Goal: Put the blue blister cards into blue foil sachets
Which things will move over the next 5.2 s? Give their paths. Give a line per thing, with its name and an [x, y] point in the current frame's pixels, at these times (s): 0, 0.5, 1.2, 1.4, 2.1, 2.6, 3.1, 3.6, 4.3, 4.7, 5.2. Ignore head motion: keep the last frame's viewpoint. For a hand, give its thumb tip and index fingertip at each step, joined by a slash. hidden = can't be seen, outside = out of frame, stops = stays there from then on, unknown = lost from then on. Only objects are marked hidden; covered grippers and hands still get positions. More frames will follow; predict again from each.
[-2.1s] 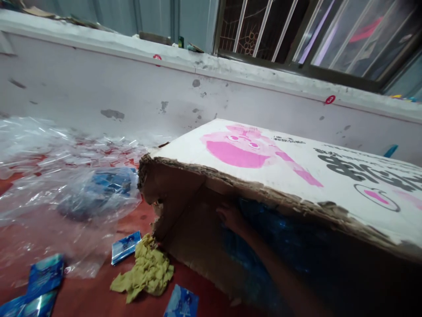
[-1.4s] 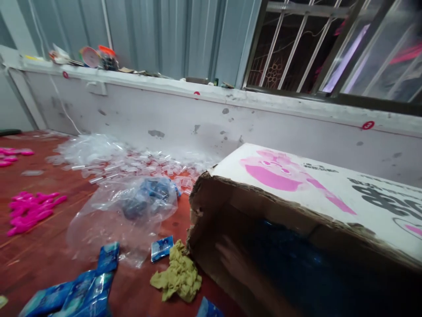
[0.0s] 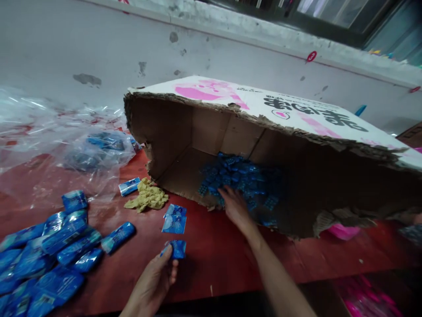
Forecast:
blue foil sachet: [175, 249] [175, 247] [171, 245] [170, 247] [175, 253] [179, 259] [96, 258] [83, 267] [90, 264] stops
blue blister card: [224, 192] [217, 212] [192, 248] [193, 249] [183, 262] hidden hidden hidden hidden hidden hidden
blue foil sachet: hidden hidden hidden hidden hidden hidden hidden [174, 220] [169, 228] [172, 239] [179, 236]
filled blue foil sachet: [118, 238] [118, 238] [118, 238] [118, 238] [118, 238] [118, 238] [118, 238] [90, 246] stops
left hand: [177, 245]/[175, 250] [172, 244]/[174, 250] [168, 243]/[173, 249] [169, 241]/[173, 249] [175, 249]/[181, 244] [180, 260]/[187, 257] [115, 253]/[102, 240] [130, 242]/[125, 231] [170, 236]/[170, 235] [173, 237]/[175, 237] [182, 233]/[180, 238]
right hand: [225, 203]/[216, 193] [217, 214]/[214, 207] [194, 253]/[191, 239] [192, 252]/[190, 241] [185, 270]/[189, 231] [188, 281]/[181, 238] [184, 243]/[178, 231] [182, 223]/[178, 227] [179, 232]/[176, 236] [177, 235]/[176, 239] [185, 232]/[185, 240]

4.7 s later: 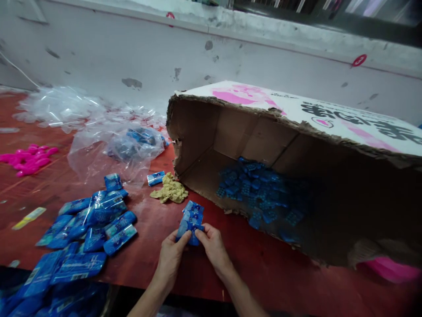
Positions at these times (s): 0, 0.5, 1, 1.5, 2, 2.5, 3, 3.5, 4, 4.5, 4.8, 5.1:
blue foil sachet: [190, 232] [196, 231] [198, 238] [192, 241] [192, 241] [193, 240] [193, 240] [196, 236] [197, 245] [202, 254] [203, 249] [200, 246]
blue blister card: hidden hidden hidden [249, 224] [227, 238] [214, 248] [214, 252] [211, 249] [202, 264] hidden hidden hidden
left hand: [191, 231]/[192, 232] [200, 229]/[198, 234] [203, 238]/[200, 246] [194, 236]/[192, 247] [192, 236]/[191, 246] [192, 235]/[192, 245] [193, 235]/[193, 243] [198, 237]/[197, 238] [196, 245]/[205, 240] [205, 255]/[211, 257] [208, 250]/[213, 250] [207, 248]/[211, 248]
right hand: [195, 230]/[193, 233] [202, 229]/[201, 236] [235, 221]/[236, 220] [247, 225]/[251, 217] [230, 238]/[229, 228] [219, 251]/[215, 242] [217, 250]/[214, 241] [212, 252]/[208, 243] [204, 278]/[209, 232] [208, 277]/[207, 236] [212, 261]/[209, 236] [213, 253]/[207, 234]

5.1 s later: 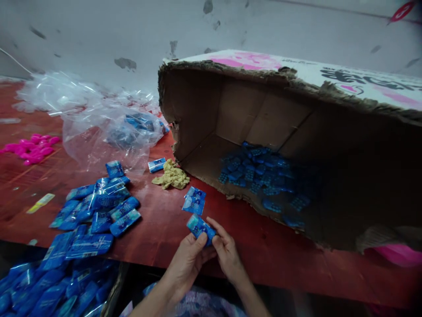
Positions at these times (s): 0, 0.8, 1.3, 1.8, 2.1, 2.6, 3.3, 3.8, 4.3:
blue foil sachet: [201, 230] [122, 211] stops
blue foil sachet: hidden hidden [194, 201] [194, 203] [188, 210] [192, 218] [202, 225] [196, 225] [197, 226]
blue blister card: hidden hidden hidden hidden hidden hidden hidden [263, 200] [217, 224]
left hand: [207, 232]/[211, 233] [168, 215]/[169, 213] [180, 219]/[180, 218] [182, 218]/[184, 219] [186, 215]/[186, 216] [193, 217]/[193, 218] [202, 221]/[199, 227] [194, 224]/[194, 226] [195, 223]/[196, 229]
right hand: [214, 237]/[208, 219] [169, 196]/[175, 177] [199, 207]/[195, 209] [198, 204]/[195, 209] [194, 218]/[189, 216] [195, 217]/[194, 221] [216, 216]/[214, 221] [263, 205]/[262, 192] [218, 229]/[222, 210]

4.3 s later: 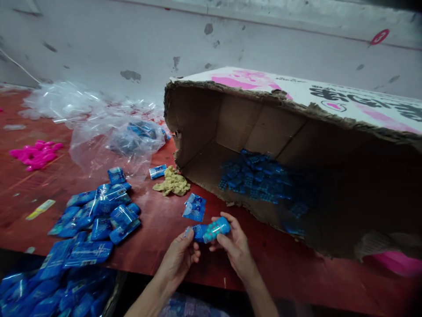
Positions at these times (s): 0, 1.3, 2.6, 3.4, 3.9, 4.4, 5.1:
blue foil sachet: [197, 232] [193, 235] [129, 224] [125, 231] stops
blue blister card: [217, 230] [195, 251] hidden hidden hidden hidden hidden
blue foil sachet: hidden hidden [193, 209] [192, 212] [191, 222] [196, 227] [206, 238]
left hand: [195, 230]/[196, 235] [195, 237]/[202, 226] [142, 223]/[138, 213] [188, 224]/[185, 222] [193, 222]/[192, 224] unknown
right hand: [218, 235]/[222, 216] [200, 260]/[207, 227] [199, 212]/[197, 211] [199, 212]/[196, 213] [195, 221]/[193, 224] [206, 226]/[202, 231] [298, 234]/[286, 220]

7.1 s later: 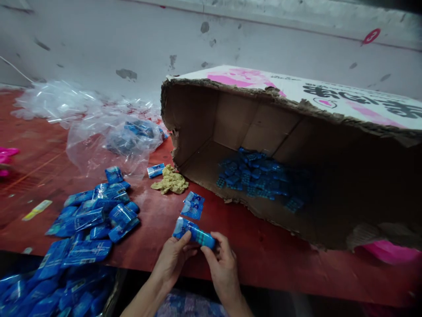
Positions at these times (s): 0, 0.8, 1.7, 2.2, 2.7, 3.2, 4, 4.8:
blue foil sachet: [188, 230] [194, 236] [199, 237] [115, 219] stops
blue blister card: [205, 240] [202, 248] hidden hidden hidden hidden hidden hidden
blue foil sachet: hidden hidden hidden [192, 206] [192, 208] [184, 221] [180, 228] [199, 217]
left hand: [193, 231]/[194, 235] [193, 232]/[197, 235] [202, 241]/[209, 240] [132, 222]/[147, 213] [181, 225]/[182, 223] [189, 220]/[189, 221] [185, 225]/[182, 229] [204, 213]/[204, 218]
right hand: [205, 247]/[210, 235] [200, 257]/[205, 237] [200, 253]/[207, 220] [199, 215]/[197, 207] [200, 208]/[199, 210] [196, 222]/[193, 218] [202, 213]/[202, 206] [207, 212]/[207, 221]

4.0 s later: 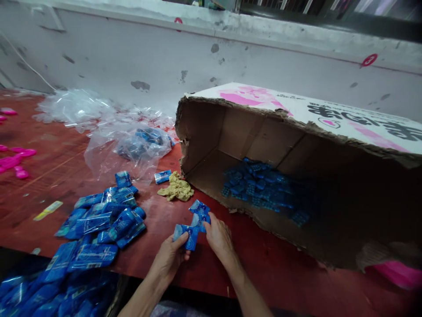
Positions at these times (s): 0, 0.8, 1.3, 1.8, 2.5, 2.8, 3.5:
blue foil sachet: [185, 236] [205, 225] [201, 228] [196, 233] [196, 237] [198, 237] [202, 246]
blue blister card: hidden hidden [238, 184] [241, 197] [221, 219] [226, 218] [226, 218]
blue blister card: hidden hidden [229, 189] [237, 210] [223, 243] [233, 245] [233, 245]
left hand: [191, 233]/[188, 237] [210, 222]/[209, 226] [201, 227]/[197, 234] [195, 232]/[195, 236] [195, 235]/[195, 241] [195, 236]/[197, 238] [200, 240]/[203, 244]
right hand: [208, 221]/[207, 214] [213, 221]/[213, 230] [225, 197]/[226, 191] [244, 191]/[240, 188] [224, 219]/[219, 214] [208, 242]/[206, 227] [212, 245]/[207, 229]

